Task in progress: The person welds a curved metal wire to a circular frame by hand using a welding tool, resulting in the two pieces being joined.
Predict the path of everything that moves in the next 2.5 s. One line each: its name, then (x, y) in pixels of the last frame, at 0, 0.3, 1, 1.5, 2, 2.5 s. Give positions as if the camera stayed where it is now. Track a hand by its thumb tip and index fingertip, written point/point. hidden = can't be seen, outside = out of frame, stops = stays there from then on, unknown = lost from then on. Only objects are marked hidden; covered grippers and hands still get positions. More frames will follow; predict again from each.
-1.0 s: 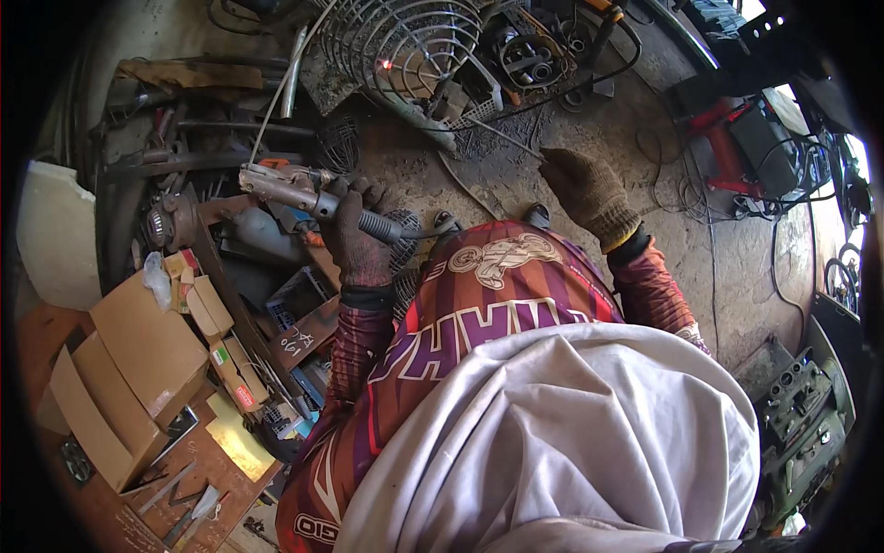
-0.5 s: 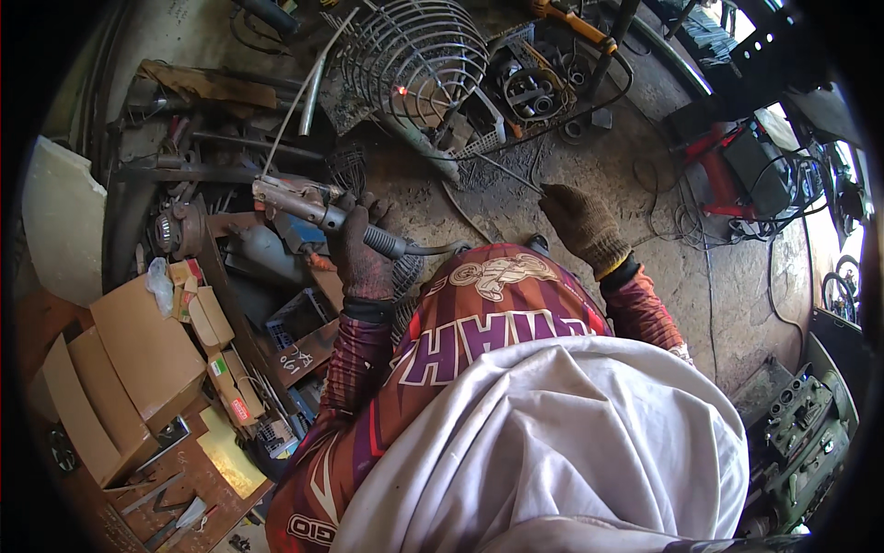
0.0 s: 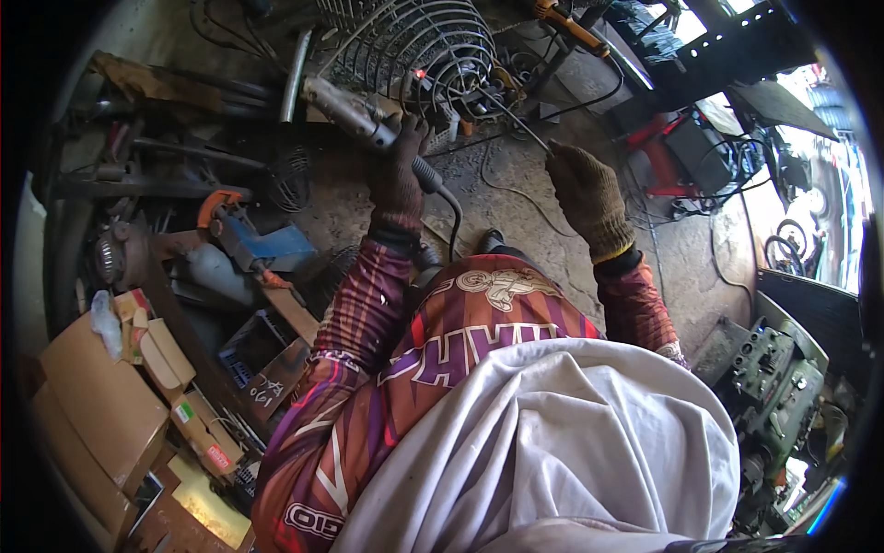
welding electrode holder with electrode: (365, 123) (390, 113) (376, 123) (384, 117) (392, 113) (400, 113)
thin metal rod: (515, 120) (495, 95) (527, 117) (480, 90) (458, 91) (459, 90)
left hand: (413, 130)/(399, 117) (434, 124)/(414, 109) (424, 119)/(407, 118) (435, 123)/(410, 116) (449, 121)/(424, 119) (455, 114)/(431, 116)
right hand: (551, 169)/(551, 153) (536, 138)/(534, 120) (569, 163)/(565, 148) (523, 115)/(521, 105) (494, 119)/(492, 103) (501, 127)/(494, 107)

